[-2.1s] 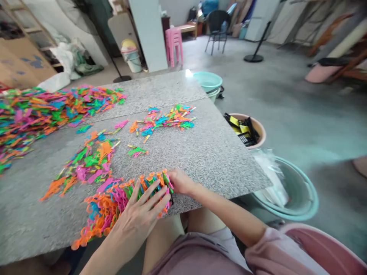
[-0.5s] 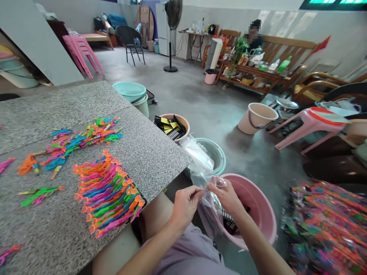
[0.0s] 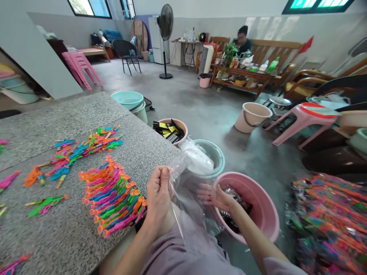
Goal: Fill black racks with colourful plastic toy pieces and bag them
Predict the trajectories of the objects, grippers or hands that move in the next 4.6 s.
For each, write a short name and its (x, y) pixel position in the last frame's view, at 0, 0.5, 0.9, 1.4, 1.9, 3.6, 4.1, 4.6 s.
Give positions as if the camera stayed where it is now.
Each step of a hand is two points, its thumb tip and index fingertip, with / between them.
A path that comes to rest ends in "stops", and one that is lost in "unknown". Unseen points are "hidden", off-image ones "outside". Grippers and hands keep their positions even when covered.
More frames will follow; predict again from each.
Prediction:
black rack filled with colourful toys: (114, 196) (114, 196) (114, 196) (114, 196) (114, 196) (144, 244) (130, 250) (128, 246)
clear plastic bag: (192, 199) (214, 191) (234, 180) (191, 183) (75, 131) (135, 197) (123, 207) (119, 211)
left hand: (170, 167)/(170, 177) (184, 170)/(179, 169) (194, 177)/(182, 168) (174, 175)/(177, 181) (70, 153)/(69, 151) (109, 246)/(117, 247) (87, 257)/(101, 254) (92, 264)/(92, 257)
right hand: (216, 180)/(203, 182) (240, 178)/(239, 179) (260, 168)/(265, 179) (202, 182)/(216, 186) (99, 143)/(114, 150) unknown

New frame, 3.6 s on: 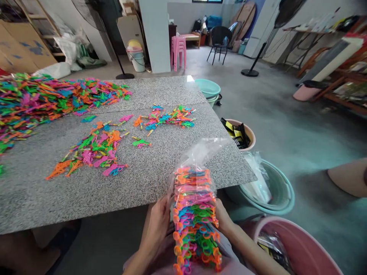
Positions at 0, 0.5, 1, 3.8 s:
black rack filled with colourful toys: (195, 218) (190, 215) (190, 212) hidden
clear plastic bag: (195, 176) (189, 178) (187, 179) hidden
left hand: (171, 198)/(173, 202) (165, 196)/(169, 200) (167, 202)/(169, 198) (239, 210)/(231, 201)

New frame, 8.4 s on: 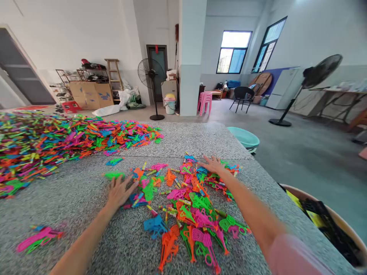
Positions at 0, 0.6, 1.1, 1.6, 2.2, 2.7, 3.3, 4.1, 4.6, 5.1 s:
pink and blue toy gun: hidden hidden hidden outside outside outside outside (254, 255) outside outside
right hand: (199, 162)/(203, 156) (256, 183)/(251, 175) (254, 185)/(253, 182) (239, 192)/(231, 189) outside outside outside outside outside outside

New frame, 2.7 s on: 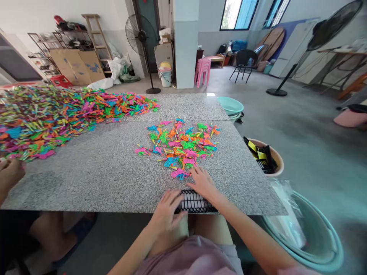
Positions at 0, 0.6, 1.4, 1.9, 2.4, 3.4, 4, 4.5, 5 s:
black slotted plastic rack: (196, 202) (188, 195) (189, 193) (189, 193) (189, 193) (188, 190) (189, 191) stops
pink and blue toy gun: (180, 174) (196, 178) (212, 165) (178, 192) (171, 199) (163, 196) stops
pink and green toy gun: hidden hidden hidden hidden hidden (231, 173) (182, 187) (168, 189) (168, 189)
left hand: (184, 207)/(183, 193) (198, 185)/(199, 191) (202, 218)/(198, 198) (205, 219)/(204, 209) (198, 235)/(197, 219) (172, 205)/(172, 202) stops
right hand: (189, 183)/(189, 176) (213, 174)/(210, 171) (216, 176)/(214, 177) (172, 204)/(175, 202) (175, 208)/(170, 197) (230, 163)/(226, 162) (176, 188)/(178, 187) (167, 188)/(165, 185) (212, 168)/(208, 165)

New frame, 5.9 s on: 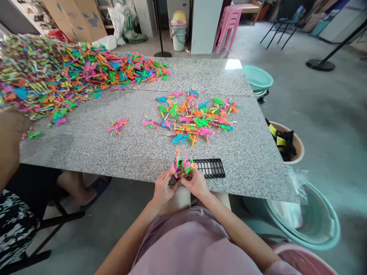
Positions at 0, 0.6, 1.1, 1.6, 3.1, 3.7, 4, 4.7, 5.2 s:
black slotted plastic rack: (201, 169) (202, 167) (203, 166) (204, 167) (204, 166) (196, 164) (199, 163) (197, 165) (203, 161)
pink and green toy gun: (177, 163) (178, 167) (176, 170) (175, 169) (172, 168) hidden hidden hidden hidden
green toy gun: (188, 166) (182, 169) (181, 167) (181, 167) (179, 165) stops
pink toy gun: hidden (205, 130) (204, 128) (236, 142) (185, 155) (188, 151) (189, 149) (187, 154) (190, 153)
blue toy gun: (180, 139) (180, 139) (180, 139) (180, 139) (180, 139) (180, 139) (167, 122) (206, 154) (186, 175)
left hand: (179, 180)/(178, 173) (182, 177)/(182, 165) (184, 172)/(185, 167) (184, 173)/(186, 168) (182, 174)/(184, 166) (179, 172)/(183, 163) stops
right hand: (181, 178)/(182, 175) (182, 181)/(179, 175) (210, 136)/(203, 133) (236, 138)/(234, 136) (179, 158)/(178, 157) (197, 149)/(192, 149) (170, 133)/(167, 131) (214, 161)/(210, 160) (185, 172)/(182, 169)

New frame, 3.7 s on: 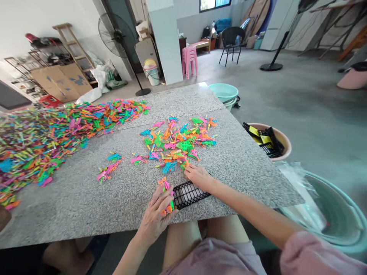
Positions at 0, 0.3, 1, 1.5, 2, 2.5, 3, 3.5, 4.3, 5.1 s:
black slotted plastic rack: (188, 194) (190, 192) (189, 194) (193, 189) (191, 188) (192, 195) (192, 194) (193, 196) (192, 192) (194, 193)
pink toy gun: (168, 189) (169, 188) (166, 194) (169, 193) (164, 191) (160, 200) (160, 198) (162, 202) (162, 193) (167, 189)
blue toy gun: (169, 167) (154, 155) (198, 176) (185, 206) (179, 207) (182, 210) (180, 209) (190, 200) (177, 199) (174, 203)
orange and green toy gun: hidden hidden (188, 167) (188, 167) (188, 167) (188, 167) (188, 167) (188, 167) (188, 167) (181, 161)
right hand: (188, 173)/(185, 174) (159, 165)/(155, 164) (208, 182)/(204, 182) (183, 203)/(179, 200) (178, 206)/(179, 207) (181, 208)/(181, 210) (176, 213)/(183, 207) (187, 203)/(189, 203) (182, 205)/(178, 197) (181, 166)/(178, 165)

